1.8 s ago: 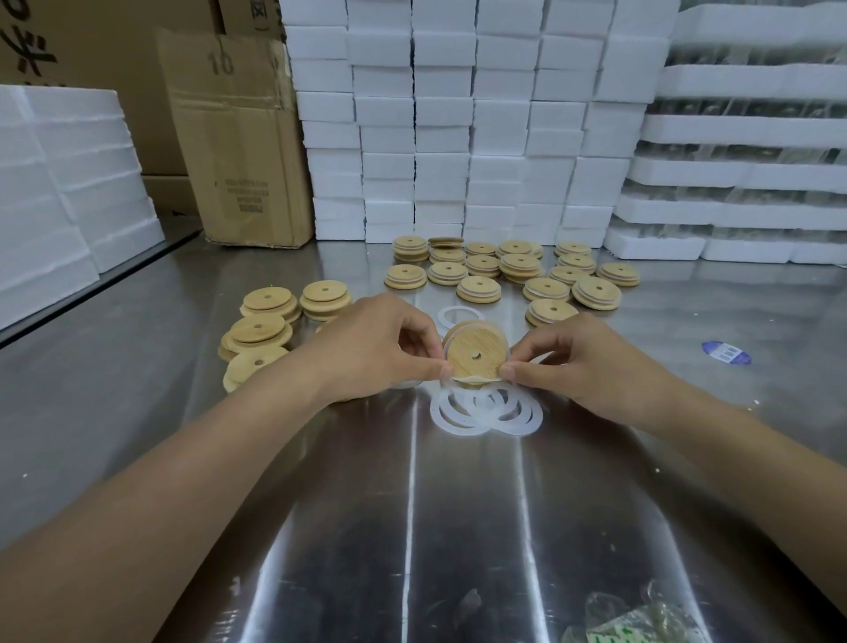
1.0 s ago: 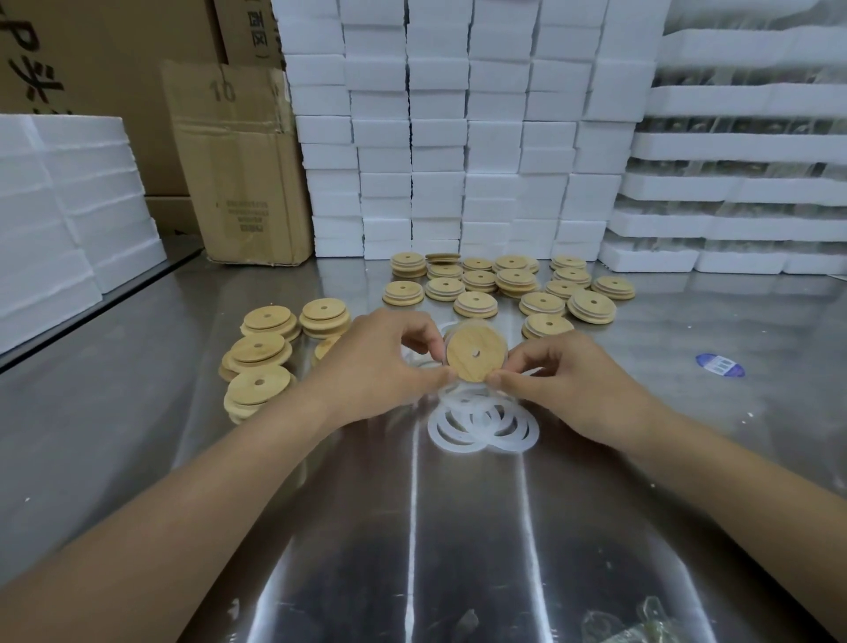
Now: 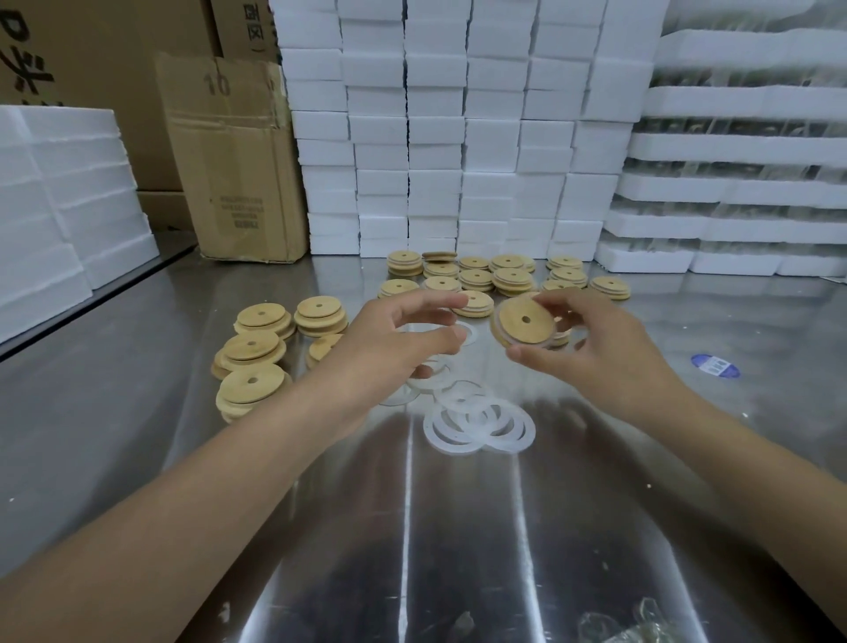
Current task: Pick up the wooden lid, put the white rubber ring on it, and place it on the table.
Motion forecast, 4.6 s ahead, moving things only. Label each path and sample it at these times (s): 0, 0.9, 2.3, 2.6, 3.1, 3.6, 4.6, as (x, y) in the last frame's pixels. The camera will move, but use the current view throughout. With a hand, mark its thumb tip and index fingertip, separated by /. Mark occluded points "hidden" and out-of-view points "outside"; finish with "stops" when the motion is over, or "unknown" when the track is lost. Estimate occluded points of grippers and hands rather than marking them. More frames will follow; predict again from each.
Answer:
round wooden lid: (524, 323) (499, 342) (487, 297) stops
white rubber ring: (521, 337) (496, 349) hidden hidden hidden hidden hidden
round wooden lid: (251, 346) (251, 346) (251, 346) (251, 346) (248, 353) (377, 344) (443, 323)
left hand: (462, 329)/(470, 297) (454, 331)/(466, 318) (377, 309)/(386, 312) (319, 302)/(316, 300) (291, 343)/(269, 319) (393, 341)/(394, 317) (436, 285)/(454, 299)
right hand: (509, 354)/(529, 305) (495, 372)/(487, 360) (491, 327)/(500, 338) (501, 345)/(495, 345) (499, 345)/(490, 336) (497, 347)/(483, 336) (475, 355)/(474, 360)

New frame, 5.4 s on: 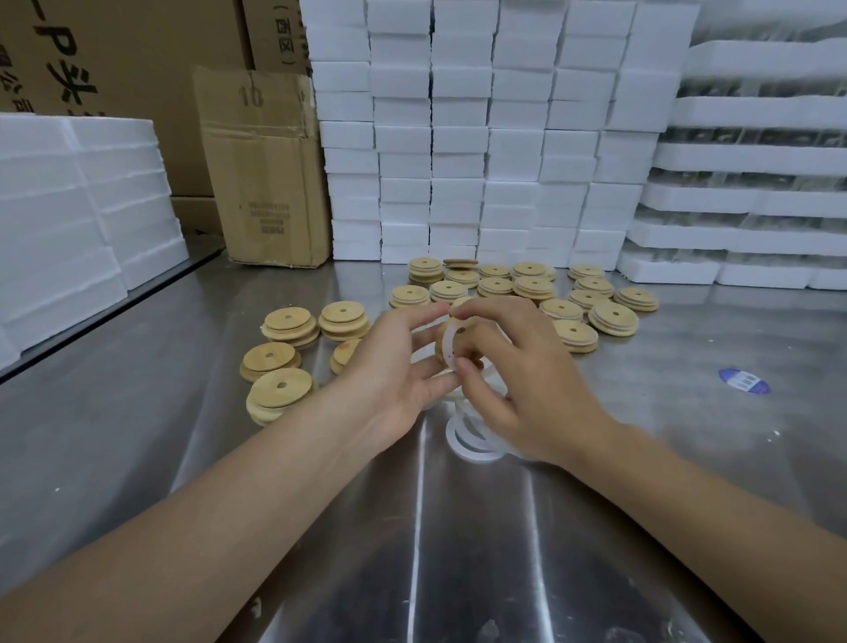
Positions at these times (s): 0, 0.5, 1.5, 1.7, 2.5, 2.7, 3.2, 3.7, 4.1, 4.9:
round wooden lid: (453, 342) (464, 341) (471, 361) (474, 366) (468, 369) (466, 369) (464, 371) (459, 371) (457, 371) (465, 369)
white rubber ring: (457, 345) (469, 375) (472, 357) (475, 363) (469, 368) (468, 367) (468, 368) (462, 369) (462, 371) (469, 370)
left hand: (453, 319)/(460, 308) (453, 340)/(459, 309) (462, 347)/(476, 321) (467, 334)/(473, 330) (455, 346)/(454, 350) (456, 348)/(452, 352) (449, 352)/(446, 354) (434, 354)/(434, 360) (438, 360)/(434, 361) (445, 378)/(436, 376)
right hand: (465, 359)/(465, 354) (472, 347)/(469, 326) (492, 330)/(493, 337) (494, 339)/(497, 346) (493, 341)/(495, 348) (491, 343)/(494, 351) (492, 344)/(494, 357) (491, 346)/(494, 356) (489, 350)/(492, 360) (498, 351)/(499, 361)

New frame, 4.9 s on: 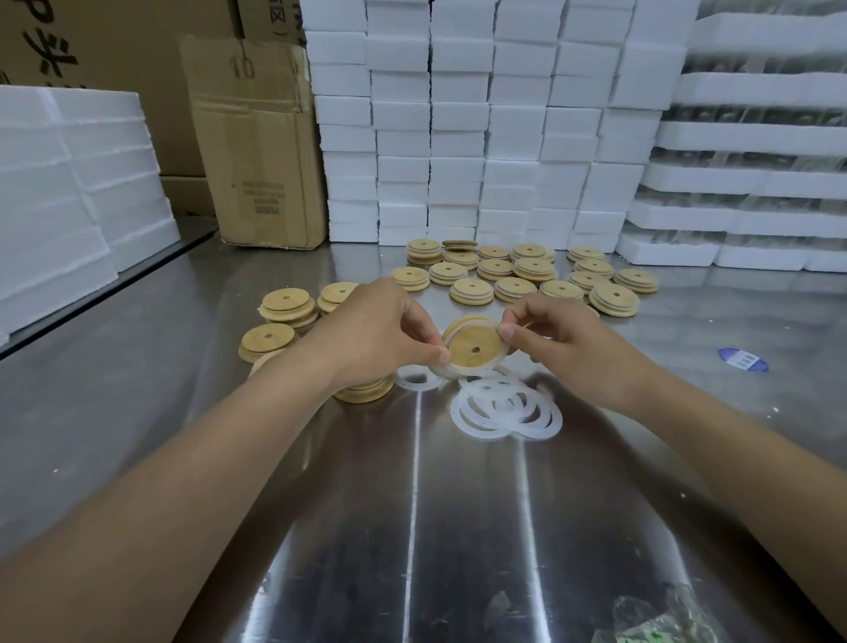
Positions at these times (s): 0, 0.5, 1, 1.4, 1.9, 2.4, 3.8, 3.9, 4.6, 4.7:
round wooden lid: (474, 345) (475, 345) (478, 343) (479, 343) (476, 342) (482, 342) (463, 343) (464, 342) (463, 329) (462, 326)
white rubber ring: (474, 349) (475, 350) (478, 347) (479, 347) (476, 342) (483, 349) (463, 347) (464, 346) (463, 332) (462, 328)
left hand: (448, 357)/(439, 356) (452, 365)/(444, 363) (455, 358)/(448, 360) (465, 368)/(450, 369) (467, 356)/(447, 330) (471, 370)/(461, 351) (478, 338)/(478, 317) (477, 337)/(476, 316) (472, 317)/(469, 296) (469, 316)/(465, 298)

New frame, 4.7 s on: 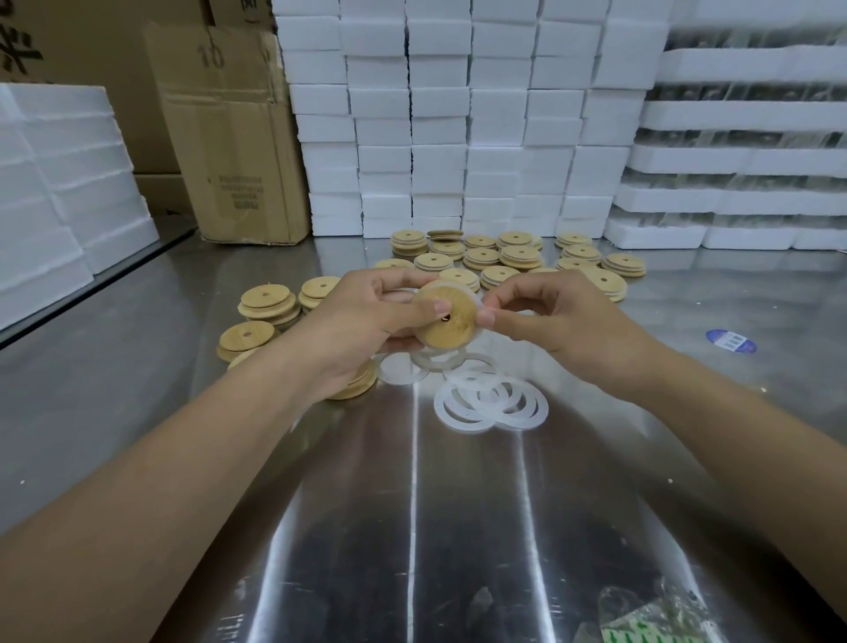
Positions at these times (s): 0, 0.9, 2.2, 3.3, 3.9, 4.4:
round wooden lid: (445, 317) (434, 301) (471, 306) (495, 292) stops
white rubber ring: (445, 320) (440, 309) (480, 317) (503, 302) stops
left hand: (449, 306)/(446, 288) (438, 293)/(437, 267) (458, 317)/(464, 281) (332, 277)/(341, 282) (333, 287)/(336, 279) (335, 310)/(336, 287)
right hand: (481, 319)/(484, 323) (481, 304)/(468, 316) (501, 307)/(513, 304) (506, 337)/(509, 338) stops

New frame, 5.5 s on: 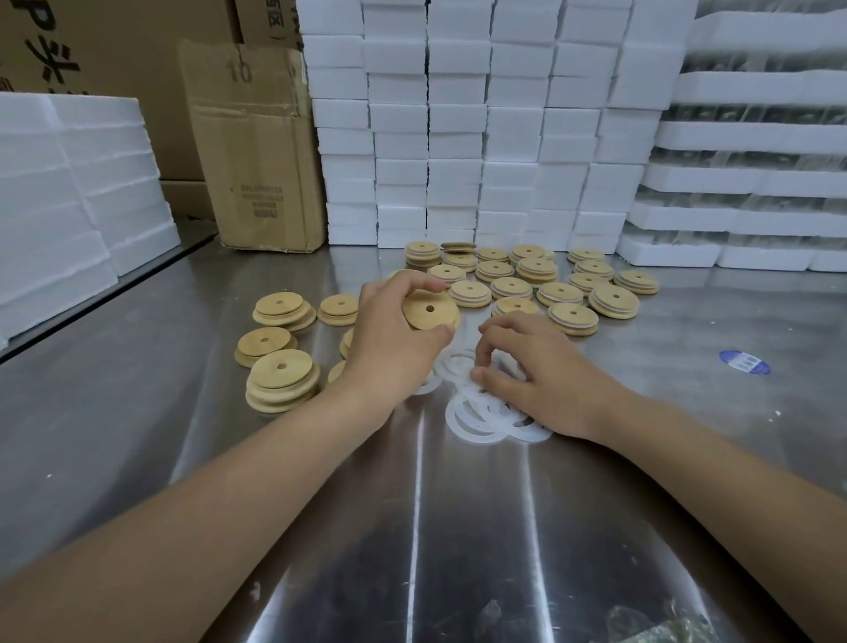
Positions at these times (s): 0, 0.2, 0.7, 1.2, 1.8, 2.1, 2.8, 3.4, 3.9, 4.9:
round wooden lid: (430, 313) (436, 315) (448, 327) (495, 358) (488, 356) (489, 355) (486, 357) (484, 357) (487, 356) (489, 352)
white rubber ring: (479, 378) (489, 362) (513, 308) (492, 351) stops
left hand: (449, 325)/(446, 282) (458, 331)/(439, 277) (434, 343)/(448, 292) (497, 344)/(513, 316) (460, 337)/(494, 309) (470, 336)/(476, 326) (467, 344)/(462, 344) (461, 346)/(459, 345) (468, 349)/(460, 354) (467, 364)/(455, 367)
right hand: (475, 372)/(482, 368) (481, 355)/(488, 358) (520, 301)/(518, 310) (497, 313)/(504, 321) (493, 318)/(500, 328) (495, 320)/(500, 329) (507, 326)/(510, 336) (505, 328)/(512, 338) (507, 330)/(513, 339) (520, 352)/(522, 354)

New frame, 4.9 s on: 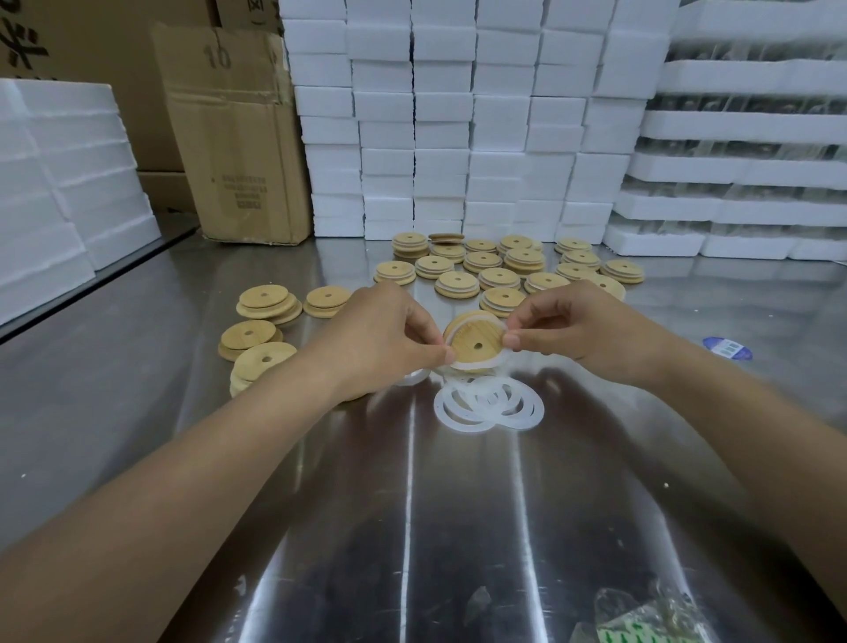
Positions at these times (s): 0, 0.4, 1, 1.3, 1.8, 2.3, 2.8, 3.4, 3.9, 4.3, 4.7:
round wooden lid: (476, 341) (476, 340) (476, 340) (478, 341) (479, 342) (480, 353) (478, 326) (477, 304) (458, 315) (452, 304) (451, 332)
white rubber ring: (476, 345) (474, 347) (476, 345) (478, 348) (479, 350) (480, 361) (478, 332) (476, 304) (459, 314) (452, 304) (451, 334)
left hand: (455, 354)/(443, 357) (457, 357)/(441, 363) (457, 355)/(439, 365) (462, 359)/(440, 369) (460, 366)/(446, 373) (451, 370)/(436, 376) (458, 347)/(444, 358) (454, 324)/(453, 325) (468, 315)/(451, 294) (461, 303)/(447, 293) (474, 327)/(476, 295)
right hand: (508, 342)/(510, 344) (504, 347)/(513, 351) (506, 359)/(513, 361) (505, 364)/(516, 366) (506, 363)/(512, 367) (502, 370)/(519, 373) (503, 343)/(522, 350) (505, 322)/(506, 327) (487, 329)/(491, 336) (483, 322)/(489, 331) (480, 315)/(479, 327)

